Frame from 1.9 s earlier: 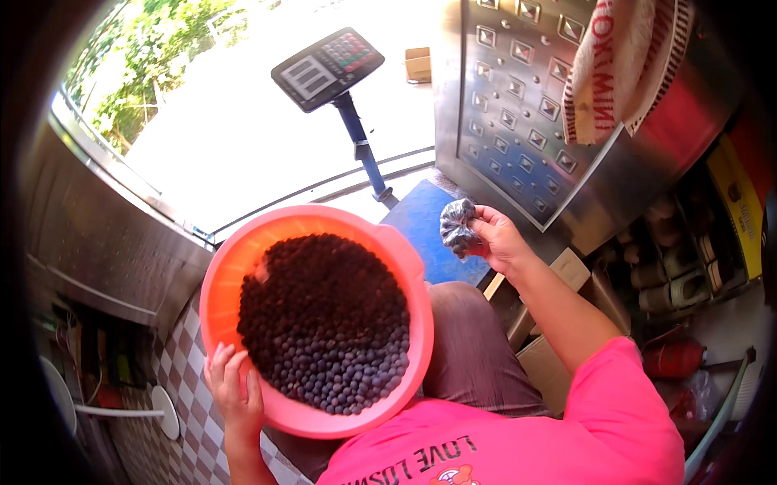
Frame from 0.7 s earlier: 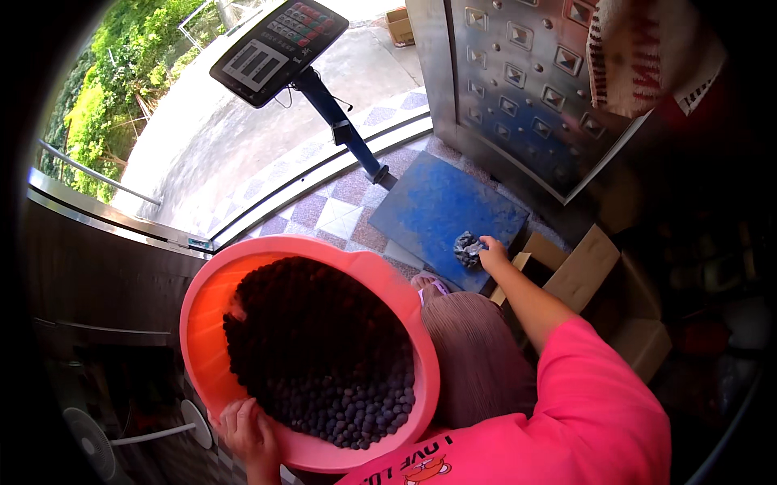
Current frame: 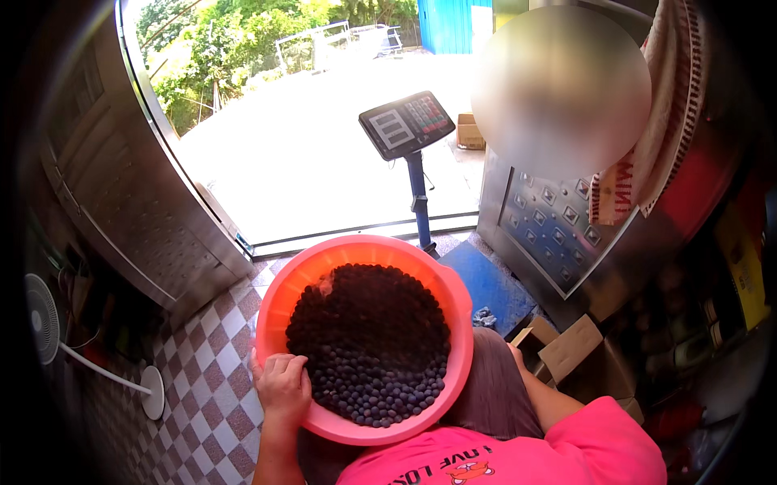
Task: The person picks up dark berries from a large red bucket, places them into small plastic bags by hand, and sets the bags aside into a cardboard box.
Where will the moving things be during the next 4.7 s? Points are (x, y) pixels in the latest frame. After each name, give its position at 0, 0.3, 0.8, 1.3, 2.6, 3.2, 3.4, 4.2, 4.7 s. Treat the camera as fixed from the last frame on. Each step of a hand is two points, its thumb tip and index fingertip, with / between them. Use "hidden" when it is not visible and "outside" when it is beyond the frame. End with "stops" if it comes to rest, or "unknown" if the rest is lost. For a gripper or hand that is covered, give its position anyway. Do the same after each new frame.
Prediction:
small knotted plastic bag of dark berries: (484, 319) (484, 319) (484, 319) (482, 322) (479, 319) (597, 363) (580, 391) hidden hidden
left hand: (302, 369)/(303, 361) (304, 369)/(304, 361) (302, 372)/(302, 363) (290, 377)/(290, 370) (288, 380)/(291, 373) (285, 369)/(281, 362) (279, 366)/(276, 358) (268, 372)/(270, 367) (277, 370)/(278, 365)
right hand: (492, 349)/(494, 348) (496, 352)/(498, 353) (497, 348)/(497, 347) (487, 328)/(498, 326) (482, 321)/(482, 322) (597, 370)/(594, 365) (576, 398)/(575, 393) (545, 415)/(544, 411) (552, 370)/(550, 365)

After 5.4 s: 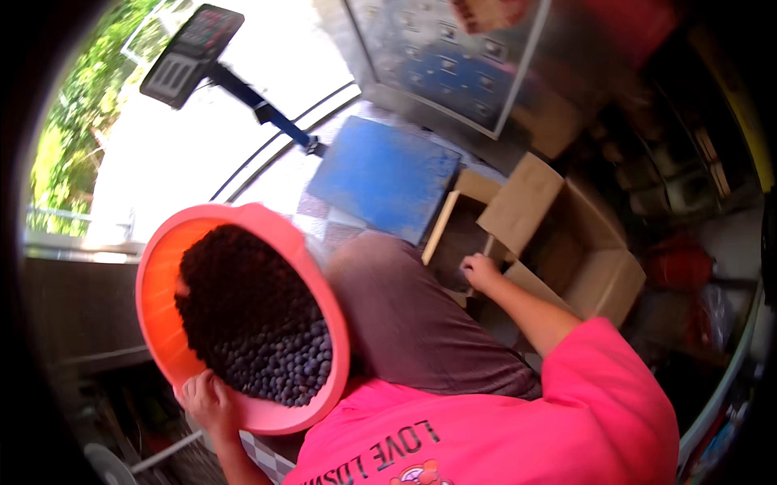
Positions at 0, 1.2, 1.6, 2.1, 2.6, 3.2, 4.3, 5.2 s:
small clear plastic bag: hidden (475, 236) (330, 322) (268, 347) (263, 334) (265, 349) (271, 351) (276, 367)
left hand: (213, 378)/(210, 373) (212, 370)/(207, 362) (266, 367)/(239, 341) (264, 361)/(275, 351) (249, 350)/(260, 353) (234, 356)/(250, 350) (260, 365)/(266, 363) (262, 369)/(273, 367)
right hand: (463, 270)/(462, 268) (490, 218)/(482, 211) (338, 297)/(322, 297) (247, 318)/(243, 323) (262, 271)/(260, 259) (273, 358)/(286, 359) (272, 348)/(280, 358) (272, 356)/(274, 362)

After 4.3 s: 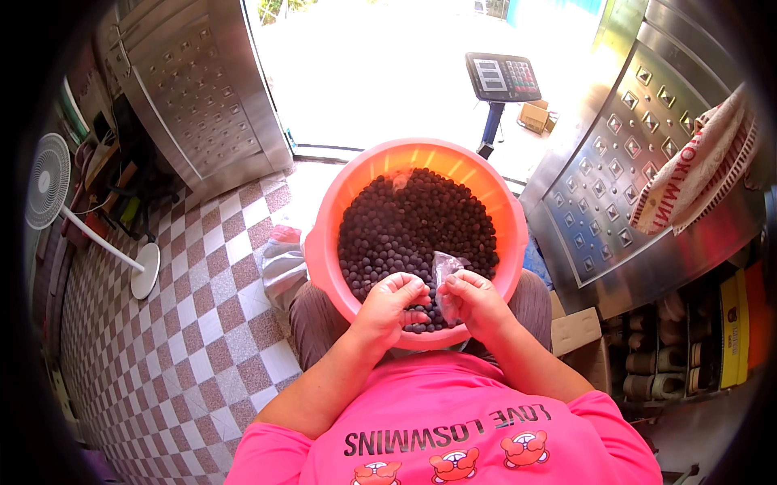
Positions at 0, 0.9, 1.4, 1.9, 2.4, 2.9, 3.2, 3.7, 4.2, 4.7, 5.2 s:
small clear plastic bag: (447, 279) (441, 291) (439, 287) (435, 264) (431, 261) (426, 295) (422, 299) (427, 304) (423, 291) stops
left hand: (419, 281)/(422, 285) (428, 284)/(429, 290) (423, 282)/(425, 287) (411, 277)/(414, 278) (395, 271)/(400, 274) (409, 276)/(411, 280) (400, 275)/(398, 270) (425, 286)/(419, 286) (413, 275)/(410, 281) stops
right hand: (451, 277)/(446, 288) (452, 281)/(444, 286) (452, 287)/(456, 292) (455, 278)/(462, 278) (446, 291)/(435, 277) (449, 302)/(440, 267) (449, 307)/(430, 275) (448, 311)/(434, 279) (446, 257)/(440, 248) (420, 282)/(428, 266) (454, 218)/(454, 226)

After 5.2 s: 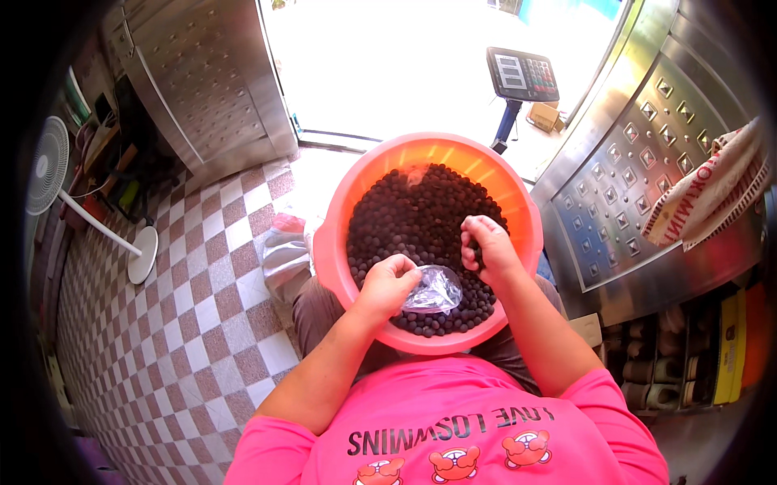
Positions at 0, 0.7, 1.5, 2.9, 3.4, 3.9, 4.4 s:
small clear plastic bag: (431, 290) (419, 299) (417, 296) (412, 301) (416, 295) (428, 286) (426, 286)
left hand: (420, 271)/(417, 276) (414, 258)/(414, 267) stops
right hand: (469, 219)/(467, 227) (439, 240)/(429, 245) (441, 291)/(452, 281) (433, 288)/(419, 274) (424, 308)/(433, 306) (466, 261)/(465, 262) (443, 300)/(451, 288)

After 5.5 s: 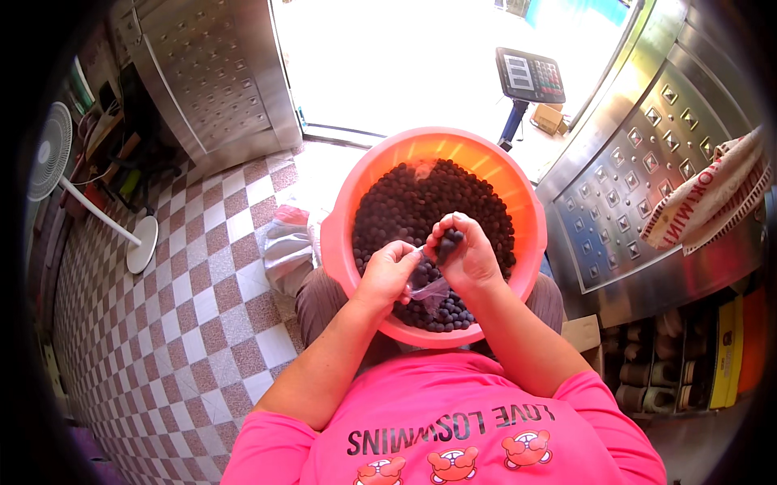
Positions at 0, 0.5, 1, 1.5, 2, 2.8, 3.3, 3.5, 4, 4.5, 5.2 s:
small clear plastic bag: (427, 285) (431, 277) (431, 278) (433, 277) (427, 286) (436, 281) (451, 266) (455, 267) (459, 274) (466, 271) (445, 276)
left hand: (420, 249)/(421, 258) (418, 250)/(419, 255) (415, 250)/(415, 256) (417, 250)/(418, 256) (417, 248)/(418, 255) (421, 264)/(420, 261) (421, 253)/(431, 249) (425, 257)/(436, 253) (425, 255)/(437, 254) (445, 248)/(453, 250) (445, 300)/(441, 242)
right hand: (455, 219)/(448, 224) (470, 241)/(469, 246) (449, 296)/(458, 284) (472, 243)/(471, 246) (444, 231)/(439, 229) (459, 248)/(457, 245) (492, 247)/(487, 240) (501, 248)/(494, 240) (497, 271)/(491, 263) (478, 254)/(474, 245) (455, 262)/(456, 259)

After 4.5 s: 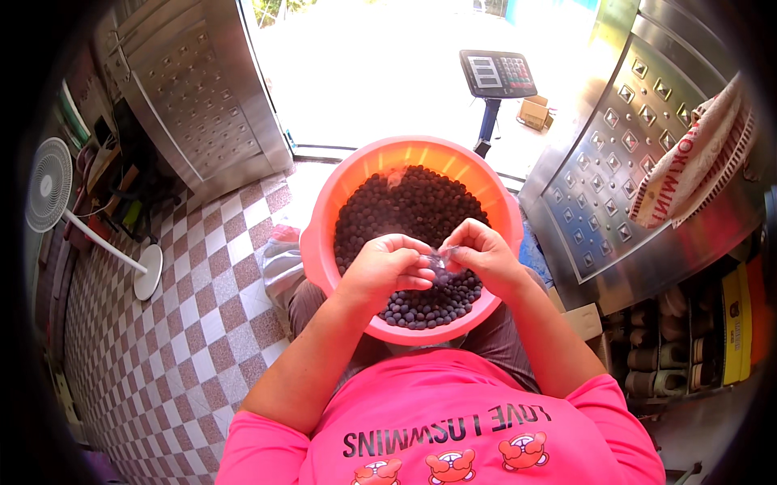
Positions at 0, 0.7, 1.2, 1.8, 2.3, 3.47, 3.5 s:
small clear plastic bag: (441, 269) (419, 275) (417, 285) (414, 280) (421, 296) (421, 271) (422, 273)
left hand: (416, 249)/(426, 250) (424, 298)/(418, 244) (433, 269)/(436, 268) (418, 270)/(433, 267) (437, 283)/(443, 281) (421, 280)/(423, 279) (421, 279)/(425, 279)
right hand: (452, 252)/(447, 244) (427, 261)/(428, 258) (409, 276)/(410, 272) (442, 278)/(438, 245) (420, 285)/(406, 277) (438, 269)/(430, 255) (436, 273)/(427, 255)

